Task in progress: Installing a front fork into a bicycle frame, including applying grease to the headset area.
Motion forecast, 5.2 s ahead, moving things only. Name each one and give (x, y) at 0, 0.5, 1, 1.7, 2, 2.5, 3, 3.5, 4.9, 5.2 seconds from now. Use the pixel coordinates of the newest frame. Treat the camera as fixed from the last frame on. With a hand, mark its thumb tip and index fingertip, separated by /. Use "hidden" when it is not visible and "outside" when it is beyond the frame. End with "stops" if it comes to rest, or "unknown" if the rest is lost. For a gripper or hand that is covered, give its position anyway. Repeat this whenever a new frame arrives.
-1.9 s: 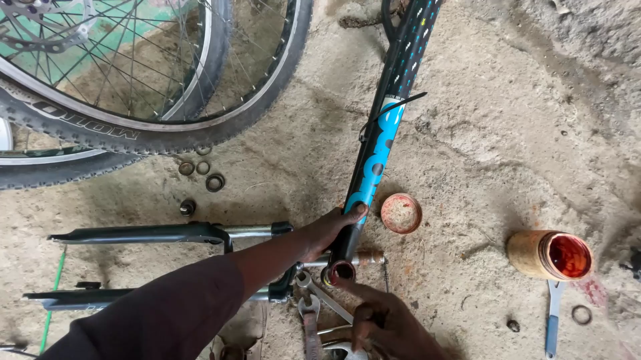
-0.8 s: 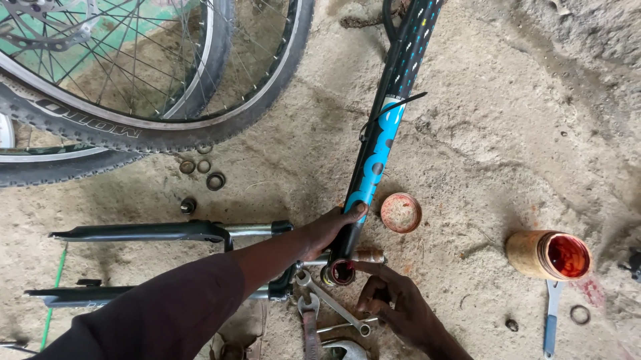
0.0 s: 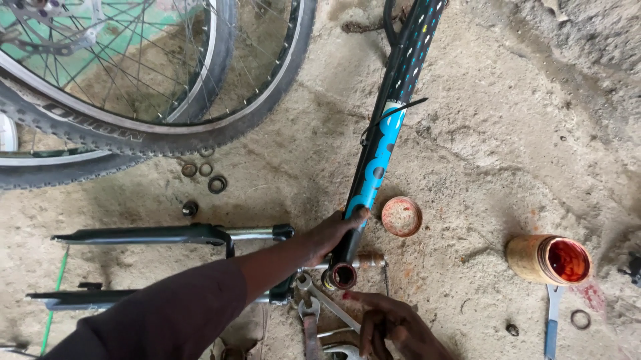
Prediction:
black and blue bicycle frame: (384, 138) (401, 103) (427, 51) (439, 82) (466, 69) (454, 104) (436, 138) (507, 129) (417, 135) (377, 134)

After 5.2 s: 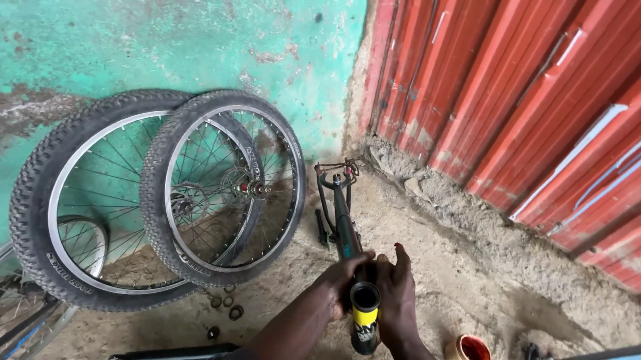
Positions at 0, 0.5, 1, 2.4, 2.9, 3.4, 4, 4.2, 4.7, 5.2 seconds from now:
black and blue bicycle frame: (347, 238) (347, 230) (343, 227) stops
left hand: (369, 251)/(372, 272) (372, 255)/(372, 259) (366, 255)/(372, 259) (365, 252)/(366, 260) (366, 251)/(366, 259) (364, 252)/(368, 258) (365, 254)/(368, 258) (366, 253)/(368, 259) (366, 250)/(364, 264) (366, 252)/(367, 260)
right hand: (382, 261)/(397, 247) (423, 275)/(378, 276) (410, 281)/(359, 281) (401, 295)/(347, 284) (436, 296)/(354, 287) (446, 294)/(355, 294) (436, 302)/(355, 298) (421, 299)/(347, 296) (422, 304)/(361, 283) (359, 359)/(357, 291)

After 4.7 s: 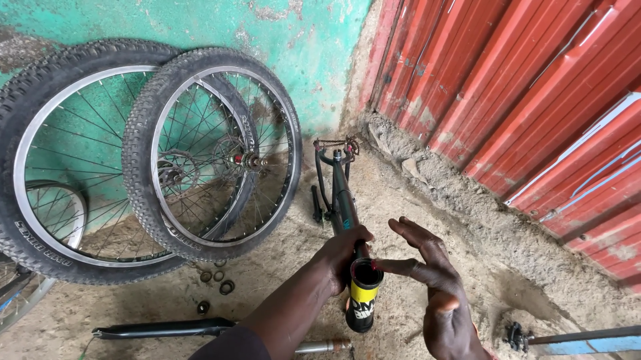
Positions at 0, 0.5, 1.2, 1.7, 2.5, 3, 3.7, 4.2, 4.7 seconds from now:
black and blue bicycle frame: (344, 210) (345, 209) (347, 209) (347, 209) (353, 208) (407, 227) (431, 223) (417, 223) (367, 211)
left hand: (370, 235)/(366, 249) (370, 238)/(369, 245) (371, 235)/(371, 242) (372, 237)/(371, 244) (380, 231)/(377, 236) (447, 253)/(427, 260) (456, 251)/(446, 259) (442, 253)/(433, 264) (384, 229)/(379, 237)
right hand: (453, 298)/(373, 271) (372, 352)/(369, 279) (399, 323)/(361, 284) (442, 295)/(373, 264) (434, 284)/(409, 255) (468, 342)/(473, 333) (445, 355)/(455, 325) (463, 332)/(476, 316) (491, 249)/(458, 239)

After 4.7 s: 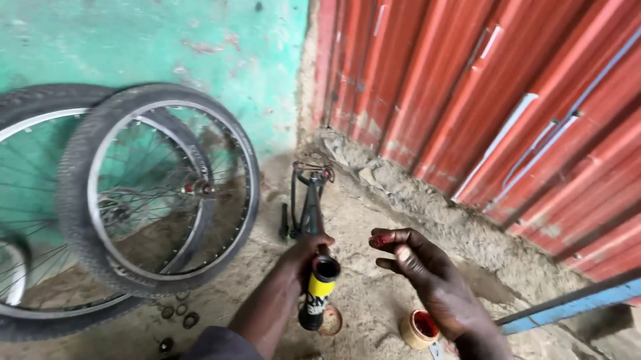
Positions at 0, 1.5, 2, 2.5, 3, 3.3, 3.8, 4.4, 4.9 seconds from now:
black and blue bicycle frame: (311, 225) (319, 232) (319, 231) (320, 227) (322, 229) stops
left hand: (330, 241)/(326, 249) (341, 253)/(337, 261) (342, 252)/(340, 262) (342, 252)/(341, 259) (341, 244)/(342, 255) (343, 251)/(339, 261) (347, 249)/(343, 259) (348, 252)/(348, 257) (352, 249)/(361, 258)
right hand: (403, 250)/(380, 243) (404, 271)/(357, 281) (423, 259)/(360, 280) (424, 270)/(335, 271) (362, 272)/(330, 249) (423, 269)/(360, 235) (432, 261)/(370, 244) (431, 276)/(352, 260) (396, 292)/(346, 274)

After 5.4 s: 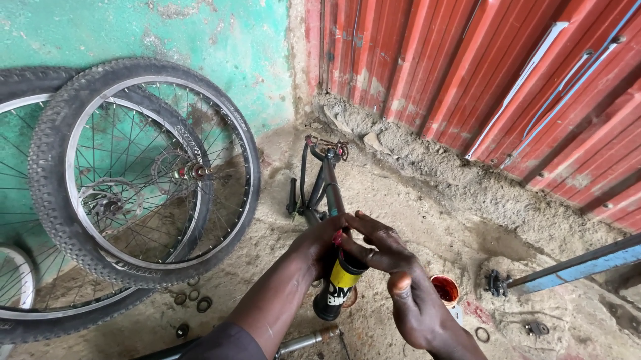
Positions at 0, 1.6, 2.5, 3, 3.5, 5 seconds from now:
black and blue bicycle frame: (332, 203) (322, 237) hidden hidden (308, 213) (319, 201)
headset bearing ring: (193, 280) hidden hidden hidden (211, 320) (331, 242)
left hand: (352, 217)/(355, 228) (274, 227)/(272, 227) (186, 289)/(190, 291) (212, 279)/(212, 284) (227, 307)/(221, 318) (328, 252)/(328, 248)
right hand: (399, 275)/(337, 241) (384, 251)/(380, 208) unknown

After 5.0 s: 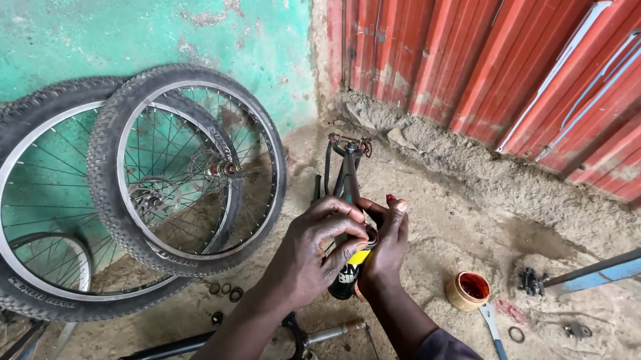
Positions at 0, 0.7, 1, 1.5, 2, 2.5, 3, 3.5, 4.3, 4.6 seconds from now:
black and blue bicycle frame: (348, 195) (348, 191) (343, 189) (347, 188) (348, 192) (341, 194) (338, 182) (336, 178) (356, 178) (352, 176)
left hand: (360, 246)/(361, 241) (329, 214)/(343, 238) (339, 201)/(368, 224) (364, 192)/(378, 217) (364, 210)/(369, 217) (360, 228)/(366, 221) (359, 208)/(366, 206) (356, 203)/(361, 209) (365, 195)/(380, 212) (360, 238)/(347, 221)
right hand: (407, 206)/(387, 197) (403, 201)/(361, 203) (398, 200)/(380, 200) (393, 200)/(385, 205) (382, 195)/(375, 212) (354, 191)/(370, 195) (360, 165)/(339, 180) (386, 166)/(369, 182) (421, 198)/(409, 192) (396, 192)/(389, 186)

